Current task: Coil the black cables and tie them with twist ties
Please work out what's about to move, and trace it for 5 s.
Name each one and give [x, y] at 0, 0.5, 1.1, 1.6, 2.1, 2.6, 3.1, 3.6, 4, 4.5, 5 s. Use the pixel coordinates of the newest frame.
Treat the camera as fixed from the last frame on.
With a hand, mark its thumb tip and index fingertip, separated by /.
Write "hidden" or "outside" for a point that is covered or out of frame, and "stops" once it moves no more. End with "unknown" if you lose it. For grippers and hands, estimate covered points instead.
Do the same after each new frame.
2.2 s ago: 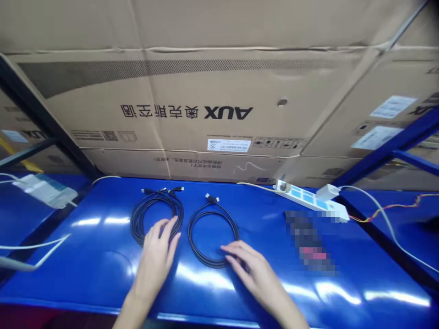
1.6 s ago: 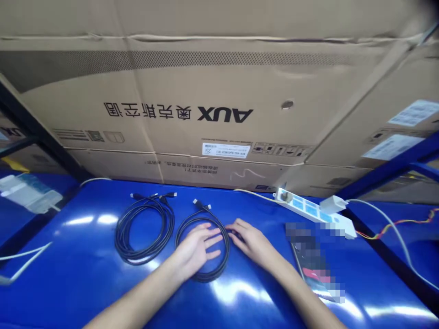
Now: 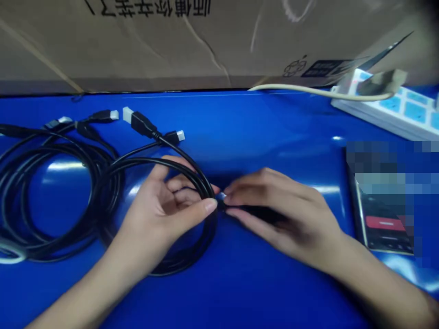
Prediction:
coiled black HDMI cable: [158, 210] [172, 204] [168, 211] [164, 216] [162, 225] [162, 223] [165, 224] [166, 231] [163, 227] [164, 226] [159, 225]
thin black twist tie: [221, 203] [238, 205] [230, 205] [227, 196] [235, 211] [225, 202] [237, 224] [245, 217] [234, 223] [236, 211] [245, 223]
left hand: [216, 201]/[197, 177] [230, 211]/[215, 180] [223, 207]/[204, 180] [224, 202]/[203, 176] [226, 211]/[201, 182] [227, 209]/[206, 181] [230, 215]/[209, 184] [237, 226]/[217, 193] [230, 216]/[207, 186] [227, 215]/[205, 186] [227, 213]/[201, 182]
right hand: [234, 213]/[226, 205] [237, 194]/[238, 213] [243, 212]/[235, 209] [246, 201]/[229, 189] [243, 208]/[230, 215] [248, 197]/[227, 195] [242, 227]/[230, 215] [239, 213]/[240, 193] [243, 234]/[241, 220] [246, 209]/[230, 195] [246, 219]/[221, 210]

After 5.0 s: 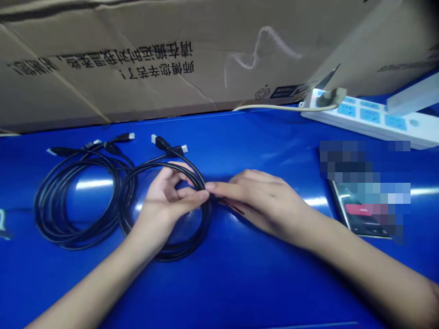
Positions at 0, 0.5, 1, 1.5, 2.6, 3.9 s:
coiled black HDMI cable: [164, 207] [168, 210] [165, 208] [167, 207] [157, 199] [182, 206]
thin black twist tie: [225, 201] [230, 213] [219, 195] [232, 205] [222, 178] [224, 163]
left hand: [212, 195]/[194, 175] [216, 201]/[201, 180] [214, 194]/[196, 175] [215, 193]/[198, 174] [203, 181]/[180, 164] [171, 172]/[163, 159]
right hand: [228, 201]/[205, 190] [219, 213]/[217, 209] [222, 198]/[216, 191] [224, 205]/[221, 201] [224, 184]/[240, 189] [232, 178]/[223, 175]

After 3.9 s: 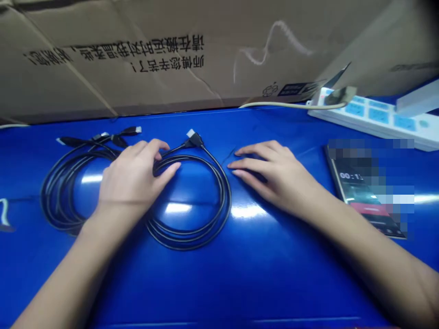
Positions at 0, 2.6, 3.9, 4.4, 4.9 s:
coiled black HDMI cable: [187, 198] [173, 151] [201, 230] [184, 233] [155, 210]
thin black twist tie: [231, 156] hidden [255, 138] stops
right hand: [238, 173]/[228, 170] [250, 154]/[242, 147] [222, 187]/[216, 170] [217, 214]/[190, 182] [209, 239]/[194, 199]

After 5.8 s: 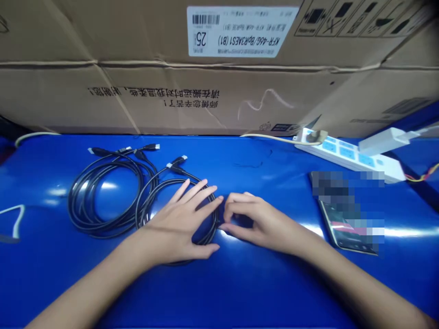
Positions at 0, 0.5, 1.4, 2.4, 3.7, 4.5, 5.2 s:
left hand: [216, 247]/[223, 199] [218, 250]/[223, 204] [216, 225]/[218, 223] [216, 223]/[217, 220] [218, 218]/[214, 221] [218, 219]/[216, 222] [214, 215]/[213, 222]
right hand: [222, 229]/[226, 226] [225, 224]/[222, 226] [225, 222]/[221, 228] [228, 223]/[223, 219] [228, 225]/[221, 224] [227, 224]/[221, 224] [234, 208]/[227, 217]

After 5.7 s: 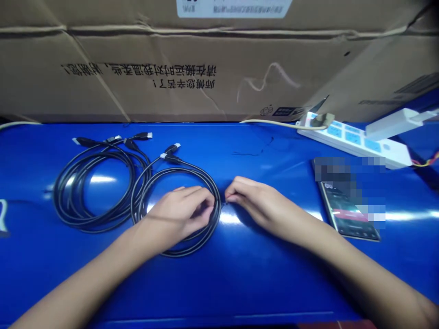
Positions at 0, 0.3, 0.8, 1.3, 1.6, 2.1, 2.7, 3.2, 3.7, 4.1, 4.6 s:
coiled black HDMI cable: [176, 207] [177, 208] [177, 208] [177, 211] [175, 216] stops
thin black twist tie: [221, 203] [220, 204] [218, 204] [219, 205] [219, 208] [219, 212] [217, 206] [216, 207] [218, 209] [218, 212] [246, 156]
left hand: [208, 207]/[211, 210] [210, 203]/[211, 205] [209, 204]/[212, 205] [214, 204]/[217, 200] [210, 211]/[213, 207] [210, 210]/[213, 207] [206, 195]/[202, 198] [215, 200]/[204, 199] [215, 200]/[201, 198] [216, 202]/[193, 197] [188, 183]/[194, 177]
right hand: [232, 195]/[227, 203] [230, 198]/[228, 207] [228, 204]/[223, 206] [230, 201]/[224, 209] [230, 204]/[225, 217] [229, 209]/[228, 219] [228, 210]/[224, 197] [232, 210]/[226, 211] [231, 209]/[225, 211] [232, 211]/[228, 221] [254, 161]/[251, 162]

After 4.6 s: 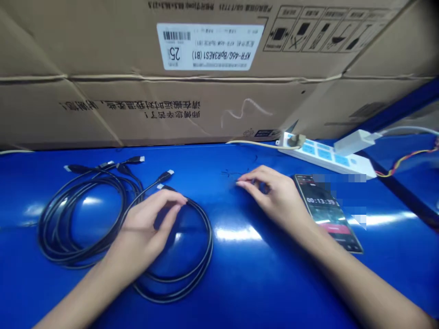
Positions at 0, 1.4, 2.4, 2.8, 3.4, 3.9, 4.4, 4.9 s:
coiled black HDMI cable: [168, 244] [193, 236] [196, 210] [197, 216] [197, 204] [190, 195] [189, 189] [192, 190]
left hand: [179, 208]/[184, 202] [167, 185]/[168, 170] [147, 182]/[157, 175] [148, 181]/[153, 178] [139, 178]/[159, 169] [144, 178]/[147, 176] [134, 175]/[143, 178] [149, 183]/[152, 202]
right hand: [240, 182]/[237, 183] [225, 211]/[211, 190] [250, 208]/[230, 178] [247, 203]/[227, 208] [249, 217]/[239, 199] [248, 205]/[250, 198] [236, 190]/[241, 186] [233, 194]/[235, 193]

